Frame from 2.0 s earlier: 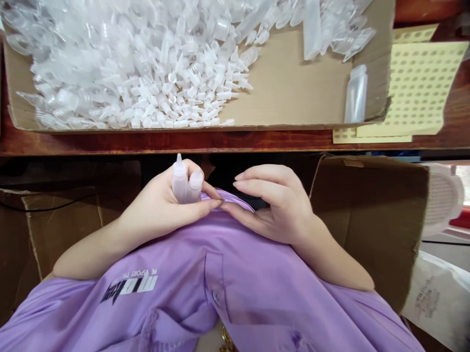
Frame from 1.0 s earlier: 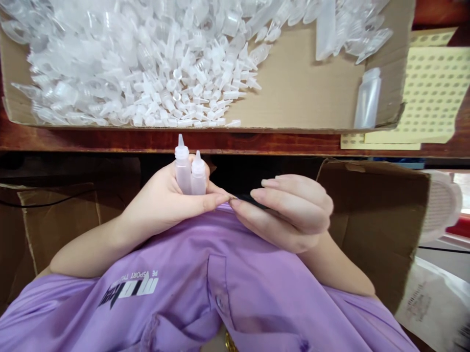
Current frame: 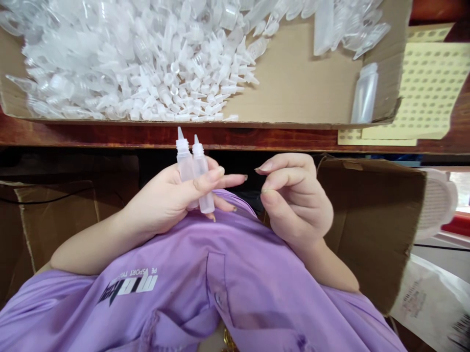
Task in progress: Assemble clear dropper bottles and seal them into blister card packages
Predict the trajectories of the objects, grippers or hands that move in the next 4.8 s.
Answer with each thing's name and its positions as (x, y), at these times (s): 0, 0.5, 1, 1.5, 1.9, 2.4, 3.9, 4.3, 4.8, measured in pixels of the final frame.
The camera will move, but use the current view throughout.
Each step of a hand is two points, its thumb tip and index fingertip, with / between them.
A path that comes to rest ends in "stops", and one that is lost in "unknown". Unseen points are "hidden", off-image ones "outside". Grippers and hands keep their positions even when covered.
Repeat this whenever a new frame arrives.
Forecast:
pair of clear dropper bottles: (195, 176) (206, 171) (209, 162) (208, 158) (210, 157) (210, 158) (207, 156) (205, 155) (199, 158)
left hand: (230, 164)/(224, 175) (221, 130)/(229, 155) (219, 126)/(236, 129) (211, 122)/(235, 125) (211, 122)/(237, 124) (212, 121)/(237, 123) (212, 123)/(237, 124) (210, 120)/(235, 114) (211, 129)/(216, 138)
right hand: (259, 191)/(259, 191) (237, 188)/(240, 190) (242, 173)/(237, 170) (242, 170)/(238, 169) (243, 170)/(239, 170) (245, 168)/(239, 170) (236, 166)/(232, 154) (229, 171)/(226, 162) (236, 172)/(224, 170)

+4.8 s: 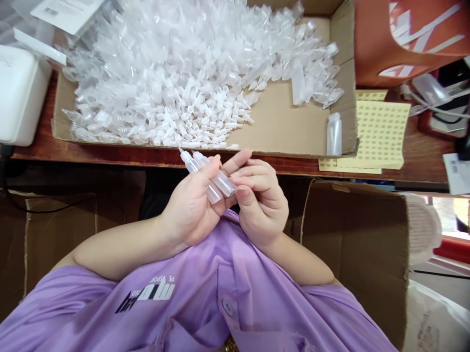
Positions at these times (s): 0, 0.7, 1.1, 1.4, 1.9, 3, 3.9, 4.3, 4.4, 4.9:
pair of clear dropper bottles: (211, 178) (207, 187) (224, 201) (230, 208) (237, 213) (234, 210) (220, 195) (220, 196) (221, 195) (229, 210)
clear bottle cap: hidden (254, 102) (248, 179) (253, 193) (261, 201) (258, 202) (238, 181) (237, 183) (239, 183) (249, 203)
clear bottle cap: hidden hidden hidden hidden hidden hidden (264, 80) (284, 72) (267, 116) (236, 192)
left hand: (220, 156)/(226, 164) (231, 190)/(238, 191) (248, 210)/(256, 215) (256, 222)/(262, 223) (267, 227)/(269, 228) (263, 224)/(260, 247) (241, 202)/(250, 211) (242, 202)/(250, 208) (245, 203)/(252, 209) (260, 223)/(254, 243)
right hand: (241, 190)/(232, 188) (259, 105)/(261, 103) (257, 183)/(241, 186) (259, 198)/(246, 201) (261, 196)/(266, 204) (258, 214)/(249, 213) (278, 74)/(264, 76) (277, 88)/(272, 61) (263, 125)/(258, 107) (231, 190)/(246, 197)

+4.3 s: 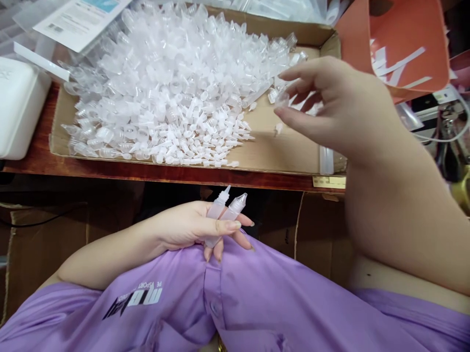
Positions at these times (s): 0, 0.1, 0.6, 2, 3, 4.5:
pair of clear dropper bottles: (222, 215) (223, 214) (231, 230) (228, 233) (225, 195) (256, 177)
clear bottle cap: (239, 202) (241, 202) (251, 223) hidden (236, 164) hidden
clear bottle cap: (282, 99) (269, 143) (239, 213) (234, 219) (224, 163) hidden
left hand: (245, 224)/(251, 227) (248, 226)/(253, 228) (263, 246)/(256, 264) (260, 244)/(252, 275) (264, 196)/(271, 200) unknown
right hand: (276, 113)/(271, 87) (266, 151)/(260, 133) (235, 213)/(248, 216) (228, 217)/(241, 223) unknown

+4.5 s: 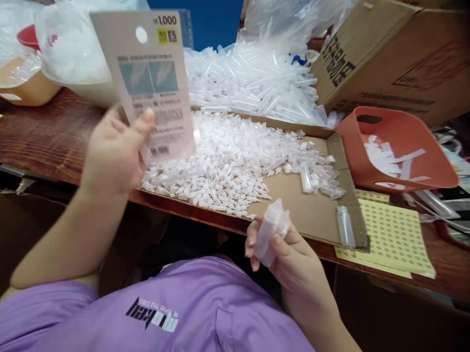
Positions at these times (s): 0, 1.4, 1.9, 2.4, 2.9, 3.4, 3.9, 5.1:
pair of clear dropper bottles: (271, 233) (243, 264) (262, 271) (263, 267) hidden hidden hidden hidden
clear bag with printed card: hidden (235, 207) (231, 212) (236, 220) (237, 221) (233, 218) (237, 219) (238, 221)
right hand: (269, 233)/(256, 220) (231, 260)/(249, 230) unknown

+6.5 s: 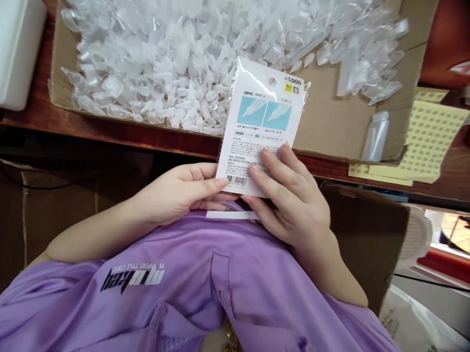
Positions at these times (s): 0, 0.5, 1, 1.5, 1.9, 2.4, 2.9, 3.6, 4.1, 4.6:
clear bag with printed card: (261, 130) (263, 120) (262, 120) (270, 117) (280, 114) (275, 114) (279, 116) (275, 113) (291, 119) (287, 135)
white adhesive liner strip: (234, 215) (228, 208) hidden hidden hidden hidden hidden (262, 200) (309, 221) (367, 248)
left hand: (237, 180)/(252, 172) (242, 177)/(257, 169) (248, 180)/(277, 174) (247, 181)/(279, 176) (255, 181)/(288, 175) (255, 179)/(285, 169) (261, 183)/(286, 173) (249, 171)/(266, 159) (267, 186)/(292, 172) (248, 176)/(256, 167)
right hand: (243, 195)/(247, 170) (247, 196)/(245, 187) (232, 205)/(223, 202) (237, 208)/(230, 207) (241, 205)/(233, 202) (245, 209)/(232, 208) (245, 204)/(234, 201) (255, 224)/(249, 234) (248, 203)/(235, 200) (439, 240)/(433, 265)

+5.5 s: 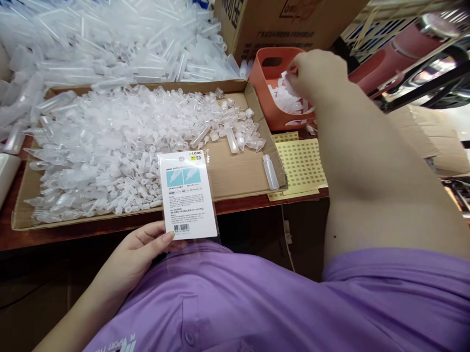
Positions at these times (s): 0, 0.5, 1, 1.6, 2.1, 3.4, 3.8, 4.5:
clear bag with printed card: (187, 196) (188, 196) (185, 200) (178, 206) (180, 202) (188, 199) (191, 202) (198, 190)
left hand: (179, 228)/(182, 222) (179, 231)/(182, 225) (180, 234)/(187, 230) (180, 248)/(179, 241) (174, 249)/(179, 247) (183, 250)/(177, 251) (177, 239)/(173, 243) (191, 240)/(194, 233)
right hand: (290, 70)/(303, 92) (290, 51)/(284, 77) (194, 268)/(196, 252) (176, 278)/(178, 279) (174, 241)/(177, 244) (175, 236)/(175, 242) (202, 262)/(204, 238) (217, 244)/(217, 243)

